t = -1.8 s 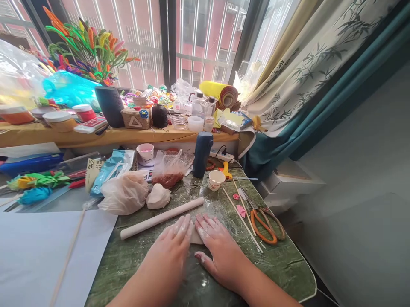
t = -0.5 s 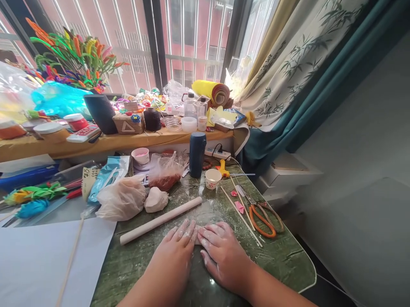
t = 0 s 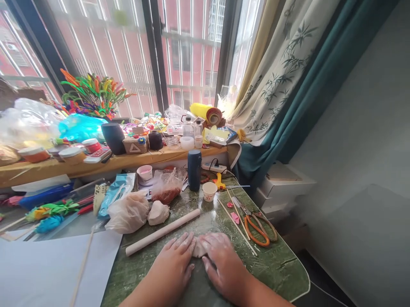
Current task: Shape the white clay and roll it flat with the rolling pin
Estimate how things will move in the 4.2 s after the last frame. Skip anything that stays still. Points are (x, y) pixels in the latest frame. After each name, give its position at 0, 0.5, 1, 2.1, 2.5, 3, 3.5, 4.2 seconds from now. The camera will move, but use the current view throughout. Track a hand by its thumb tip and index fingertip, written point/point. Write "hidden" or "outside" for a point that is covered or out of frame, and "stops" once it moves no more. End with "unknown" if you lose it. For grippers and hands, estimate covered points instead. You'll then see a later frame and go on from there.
flattened piece of white clay: (199, 247) (198, 247) (197, 248) (202, 249) (201, 255) (195, 267) (187, 253) (187, 236)
left hand: (188, 267)/(198, 242) (190, 267)/(198, 244) (190, 282)/(198, 252) (203, 266)/(209, 238) (203, 268)/(214, 251) (194, 280)/(206, 268) (192, 260)/(196, 250) (187, 249)/(187, 230)
right hand: (208, 259)/(197, 243) (200, 263)/(195, 241) (203, 256)/(195, 239) (216, 241)/(208, 228) (215, 241)/(208, 229) (215, 239)/(207, 229) (214, 241)/(206, 229) (222, 232)/(218, 218)

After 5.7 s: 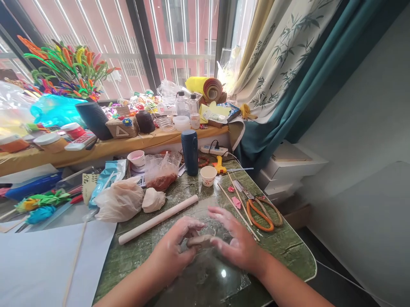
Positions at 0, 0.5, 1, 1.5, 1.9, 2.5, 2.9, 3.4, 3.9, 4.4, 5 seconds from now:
flattened piece of white clay: (201, 240) (223, 190) (198, 229) (194, 223) (195, 220) (211, 208) (208, 210) stops
left hand: (193, 247)/(204, 229) (171, 224)/(175, 220) (175, 227)/(179, 225) (176, 230)/(180, 228) (176, 232)/(181, 230) (154, 206)/(152, 201) (149, 203)/(152, 202) (145, 200)/(146, 193) (150, 201)/(140, 211) (147, 201)/(143, 210) (165, 207)/(173, 204)
right hand: (214, 236)/(206, 215) (221, 207)/(219, 194) (201, 240)/(197, 220) (197, 231)/(190, 220) (196, 224)/(193, 221) (215, 203)/(208, 204) (212, 205)/(205, 205) stops

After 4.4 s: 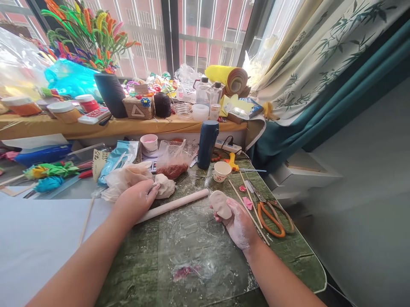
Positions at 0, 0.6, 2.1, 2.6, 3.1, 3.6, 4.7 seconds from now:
flattened piece of white clay: (220, 204) (219, 203) (199, 217) (202, 222) (257, 203) (198, 236) (239, 186)
left hand: (158, 186)/(152, 195) (180, 195)/(186, 193) (200, 215)/(205, 209) (191, 209)/(197, 201) (173, 198)/(180, 203) stops
right hand: (227, 200)/(217, 198) (226, 200)/(215, 198) (198, 223)/(192, 212) (206, 217)/(199, 210) (241, 228)/(246, 199) (199, 257)/(192, 222) (239, 210)/(237, 192)

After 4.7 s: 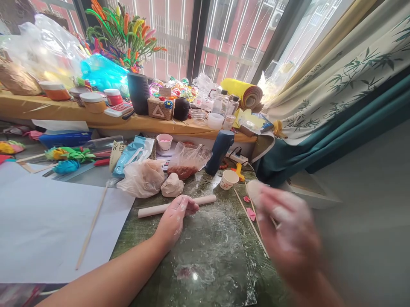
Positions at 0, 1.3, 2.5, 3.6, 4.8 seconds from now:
flattened piece of white clay: (256, 194) (214, 223) (185, 208) (182, 203) (180, 204)
left hand: (190, 198)/(194, 205) (200, 207)/(202, 207) (180, 196)/(197, 196) (180, 193)/(192, 192) (176, 193)/(189, 191)
right hand: (253, 215)/(256, 198) (213, 217)/(212, 211) (220, 184)/(222, 179) (198, 272)/(204, 229) (206, 290)/(203, 240)

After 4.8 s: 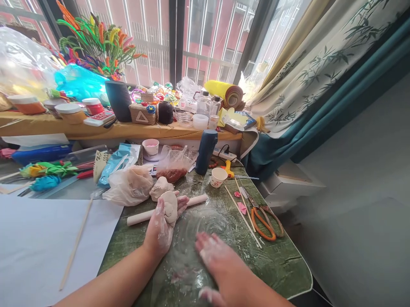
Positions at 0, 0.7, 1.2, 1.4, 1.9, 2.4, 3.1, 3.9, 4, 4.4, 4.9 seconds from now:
flattened piece of white clay: (169, 207) (171, 207) (193, 232) (203, 223) (190, 235) (191, 235) (234, 187) (194, 228) (194, 228) (188, 230) (198, 226)
left hand: (163, 197)/(177, 193) (166, 196)/(181, 194) (187, 216)/(203, 214) (172, 205)/(184, 204) (173, 202)/(178, 209) (178, 203)/(182, 210) (178, 203)/(183, 211) (178, 202)/(183, 211) (177, 203)/(183, 211) (178, 202)/(183, 212) (197, 239)/(197, 214)
right hand: (201, 291)/(195, 241) (193, 275)/(194, 231) (193, 227)/(187, 222) (209, 216)/(201, 216) (208, 260)/(197, 236) (194, 251)/(182, 226) (222, 196)/(225, 191) (212, 182)/(221, 210) (203, 189)/(212, 217) (192, 204)/(203, 227) (204, 207)/(203, 210)

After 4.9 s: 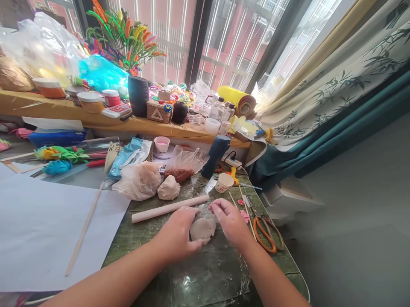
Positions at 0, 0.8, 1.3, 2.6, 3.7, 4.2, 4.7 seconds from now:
flattened piece of white clay: (203, 229) (211, 219) (226, 209) (203, 236) (202, 238) (204, 231) (214, 213)
left hand: (201, 241)/(203, 216) (201, 227)/(202, 211) (188, 209)/(190, 206) (197, 249)/(209, 222) (194, 254)/(212, 228) (201, 242)/(206, 220) (189, 206)/(191, 207)
right hand: (212, 210)/(210, 213) (212, 222)/(210, 217) (228, 231)/(227, 217) (219, 235)/(217, 216) (206, 251)/(205, 229) (209, 238)/(205, 228) (223, 244)/(219, 224)

